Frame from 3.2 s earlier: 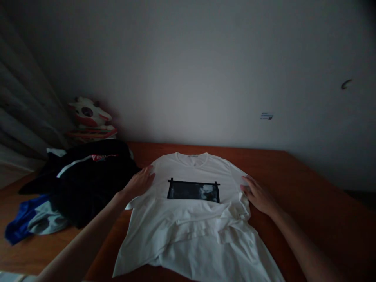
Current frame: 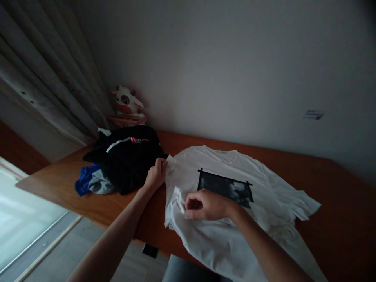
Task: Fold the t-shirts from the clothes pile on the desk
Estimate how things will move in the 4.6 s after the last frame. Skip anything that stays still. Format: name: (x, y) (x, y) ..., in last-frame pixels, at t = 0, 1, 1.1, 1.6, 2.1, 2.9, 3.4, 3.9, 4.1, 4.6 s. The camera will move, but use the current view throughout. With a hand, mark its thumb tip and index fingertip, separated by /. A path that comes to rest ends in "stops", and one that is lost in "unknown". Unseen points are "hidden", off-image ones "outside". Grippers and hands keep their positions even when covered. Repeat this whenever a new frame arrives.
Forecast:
left hand: (167, 163)/(166, 163) (185, 184)/(192, 174) (189, 190)/(196, 179) (177, 194)/(182, 188) (179, 179)/(182, 176) (179, 183)/(181, 182) (181, 188)/(183, 187) (186, 193)/(186, 192) (186, 186)/(186, 189) (184, 190)/(190, 177)
right hand: (186, 214)/(188, 212) (198, 169)/(197, 168) (199, 167)/(200, 167) (203, 170)/(202, 172) (212, 166)/(209, 163) (213, 168)/(214, 167) (216, 170)/(215, 168) (220, 170)/(220, 169) (215, 170)/(217, 169) (213, 175)/(214, 174)

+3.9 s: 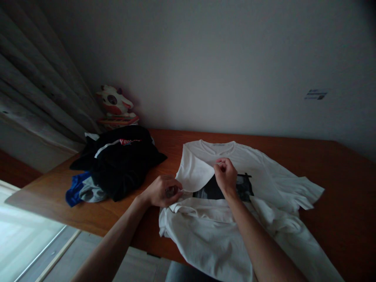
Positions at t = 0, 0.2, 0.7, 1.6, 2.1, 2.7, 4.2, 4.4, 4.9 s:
white t-shirt with black print: (229, 205) (229, 205) (229, 206) (228, 202) (229, 202) (225, 206) (213, 203) stops
left hand: (181, 193)/(182, 191) (181, 186)/(182, 188) (180, 189)/(186, 175) (193, 155)/(190, 149) (194, 153)/(194, 147) (195, 160)/(194, 152) (204, 157)/(204, 153) (193, 148)/(193, 147) (191, 147)/(195, 149)
right hand: (216, 165)/(216, 164) (211, 165)/(214, 164) (211, 170)/(211, 169) (203, 171)/(203, 168) (192, 177)/(195, 176) (172, 218)/(174, 210) (238, 172)/(231, 173) (268, 167)/(271, 167) (285, 171)/(287, 174)

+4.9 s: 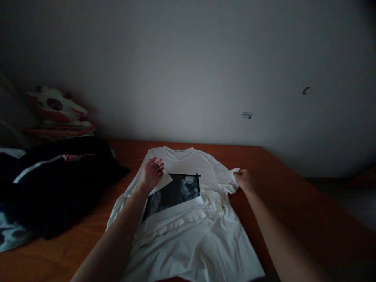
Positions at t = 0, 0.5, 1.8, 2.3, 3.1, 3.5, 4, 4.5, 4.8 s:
left hand: (156, 159)/(160, 161) (161, 160)/(166, 162) (176, 168)/(175, 170) (181, 175)/(179, 174) (185, 182)/(187, 182) (192, 185)/(195, 187) (196, 186)/(197, 184) (193, 186)/(195, 177) (191, 183)/(195, 175)
right hand: (233, 173)/(235, 175) (203, 185)/(205, 181) (215, 209)/(216, 214) (229, 199)/(224, 193) (227, 198)/(223, 195) (223, 197)/(220, 194) (219, 190)/(219, 194) (199, 163)/(201, 158) (199, 164)/(203, 157)

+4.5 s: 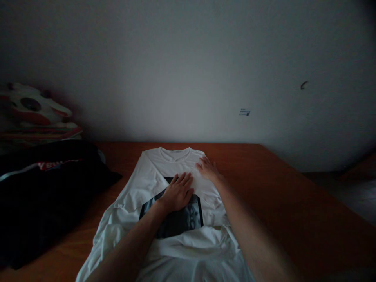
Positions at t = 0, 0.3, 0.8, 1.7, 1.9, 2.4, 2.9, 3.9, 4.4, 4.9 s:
white t-shirt with black print: (172, 216) (174, 216) (174, 216) (174, 216) (174, 216) (174, 216) (174, 216) (175, 236) (176, 241) (178, 198)
left hand: (191, 190)/(193, 179) (189, 187)/(192, 178) (185, 186)/(189, 176) (172, 167)/(175, 159) (156, 175)/(159, 168) (156, 180)/(156, 172) (138, 223)/(146, 202) (58, 275)/(76, 252) (88, 204)/(85, 208) (83, 190)/(85, 186)
right hand: (197, 164)/(199, 158) (197, 165)/(200, 157) (197, 162)/(199, 156) (191, 180)/(195, 171) (191, 181)/(195, 171) (192, 176)/(195, 167) (217, 194)/(214, 195) (256, 235)/(244, 233) (245, 211)/(239, 216) unknown

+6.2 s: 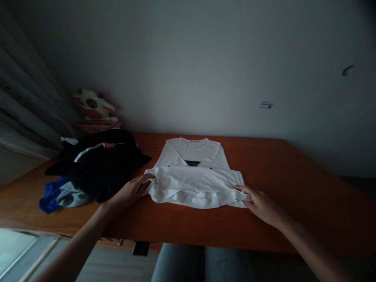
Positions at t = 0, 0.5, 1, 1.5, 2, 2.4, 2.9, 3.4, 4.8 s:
white t-shirt with black print: (195, 177) (195, 196) (194, 192) (193, 192) (193, 189) (192, 191) (192, 197) stops
left hand: (151, 184)/(156, 179) (123, 165)/(125, 168) (158, 157)/(158, 152) (155, 142)/(154, 146) (145, 202)/(152, 192) (118, 217)/(135, 210) (125, 221)/(143, 212) (159, 200)/(160, 180) (166, 159)/(162, 153)
right hand: (241, 201)/(232, 191) (262, 191)/(267, 187) (227, 156)/(230, 160) (229, 155)/(237, 160) (243, 205)/(239, 196) (270, 236)/(250, 226) (252, 234)/(244, 227) (220, 192)/(224, 180) (214, 160)/(219, 153)

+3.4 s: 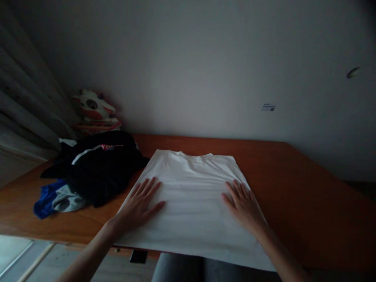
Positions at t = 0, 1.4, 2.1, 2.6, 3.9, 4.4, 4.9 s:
white t-shirt with black print: (194, 202) (194, 202) (194, 202) (194, 202) (196, 196) (197, 197) (215, 184)
left hand: (159, 205)/(160, 184) (167, 161)/(162, 155) (167, 160)/(165, 156) (170, 163)/(165, 157) (146, 162)/(148, 163) stops
right hand: (223, 197)/(226, 185) (216, 163)/(221, 156) (220, 162)/(220, 160) (219, 161)/(220, 160) (181, 181)/(190, 170) (193, 202)/(186, 180) (198, 176)/(199, 163)

